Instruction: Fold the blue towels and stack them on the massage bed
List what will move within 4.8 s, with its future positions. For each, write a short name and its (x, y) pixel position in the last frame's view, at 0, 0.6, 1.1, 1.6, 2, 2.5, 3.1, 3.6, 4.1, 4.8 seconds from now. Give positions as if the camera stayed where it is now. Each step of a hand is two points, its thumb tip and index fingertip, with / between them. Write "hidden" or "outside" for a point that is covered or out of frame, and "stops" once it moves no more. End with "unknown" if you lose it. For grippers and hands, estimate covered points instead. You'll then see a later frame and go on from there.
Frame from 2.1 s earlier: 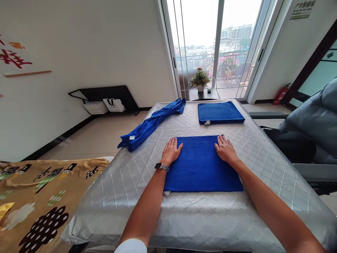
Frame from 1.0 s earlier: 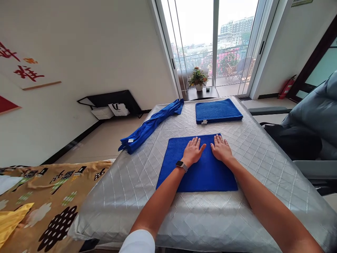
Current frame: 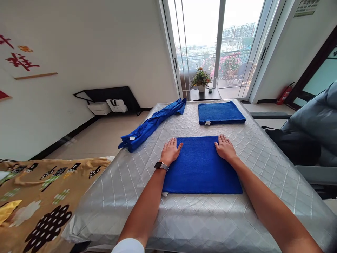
left hand: (182, 144)/(176, 139) (217, 144)/(214, 138) (180, 142)/(174, 137) (181, 142)/(175, 137) (180, 142)/(175, 137) (200, 142)/(195, 135) (190, 146)/(184, 140) (181, 146)/(173, 140) (181, 145)/(174, 140) (193, 145)/(188, 136)

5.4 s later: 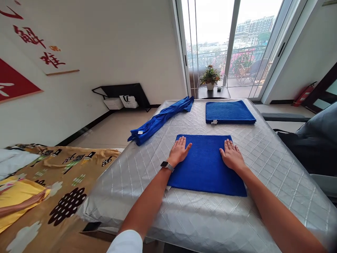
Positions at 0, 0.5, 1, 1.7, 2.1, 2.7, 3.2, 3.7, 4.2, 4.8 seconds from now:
left hand: (192, 145)/(186, 138) (186, 144)/(179, 138) (185, 145)/(180, 137) (221, 144)/(219, 138) (184, 141)/(180, 135) (185, 141)/(181, 135) (195, 141)/(189, 134) (201, 153)/(197, 143) (185, 152)/(180, 144) (215, 163)/(210, 151)
right hand: (221, 149)/(226, 141) (221, 145)/(225, 139) (220, 142)/(225, 136) (221, 142)/(224, 135) (221, 142)/(225, 136) (222, 145)/(226, 138) (221, 148)/(226, 140) (221, 148)/(226, 140) (223, 151)/(227, 143) (223, 159)/(228, 149)

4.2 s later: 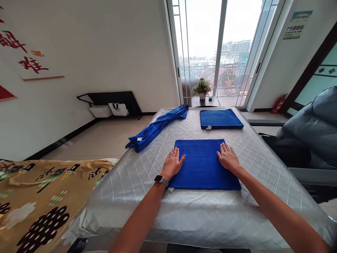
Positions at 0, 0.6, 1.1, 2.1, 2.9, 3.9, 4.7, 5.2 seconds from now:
left hand: (185, 156)/(179, 149) (212, 163)/(207, 153) (193, 169)/(187, 157) (225, 175)/(221, 161) (179, 179)/(175, 167) (193, 149)/(187, 143) (184, 149)/(177, 144) (220, 150)/(217, 143)
right hand: (218, 152)/(222, 145) (219, 160)/(222, 151) (219, 160)/(222, 151) (222, 173)/(224, 162) (220, 168)/(222, 158) (217, 152)/(221, 145) (215, 145)/(219, 139) (217, 146)/(218, 140)

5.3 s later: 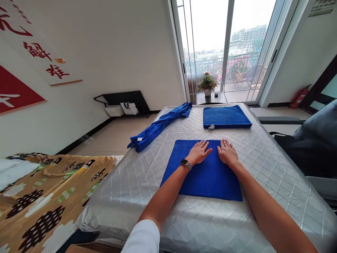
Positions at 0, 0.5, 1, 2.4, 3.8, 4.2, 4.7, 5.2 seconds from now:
left hand: (211, 150)/(209, 143) (183, 146)/(179, 140) (183, 146)/(179, 140) (176, 155)/(177, 149) (182, 178)/(175, 164) (182, 176)/(175, 163) (209, 188)/(206, 171) (174, 183)/(169, 169)

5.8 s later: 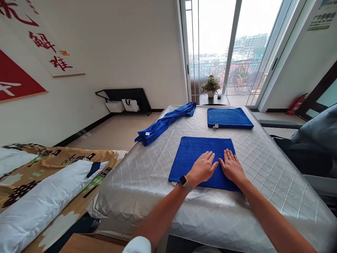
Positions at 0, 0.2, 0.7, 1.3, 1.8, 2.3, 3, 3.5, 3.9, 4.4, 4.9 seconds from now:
left hand: (218, 163)/(215, 154) (229, 163)/(226, 152) (187, 154)/(182, 147) (186, 155)/(181, 147) (212, 152)/(209, 144) (197, 142)/(193, 137) (191, 142)/(186, 137) (209, 145)/(207, 141) (209, 150)/(206, 143) (190, 148)/(184, 142) (188, 148)/(183, 142)
right hand: (221, 160)/(225, 151) (223, 161)/(224, 152) (220, 160)/(225, 151) (219, 144)/(223, 138) stops

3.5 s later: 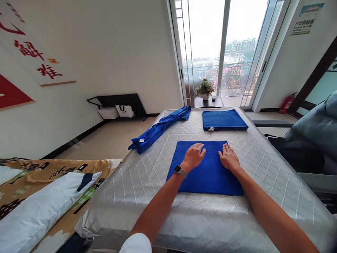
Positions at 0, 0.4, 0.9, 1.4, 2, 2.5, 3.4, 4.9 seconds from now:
left hand: (205, 149)/(204, 144) (206, 154)/(203, 147) (186, 153)/(180, 147) (185, 153)/(180, 147) (214, 172)/(222, 165) (187, 173)/(184, 161) (187, 174)/(183, 162) (184, 174)/(178, 162)
right hand: (219, 152)/(224, 145) (219, 152)/(224, 145) (221, 153)/(226, 147) (221, 166)/(225, 156) stops

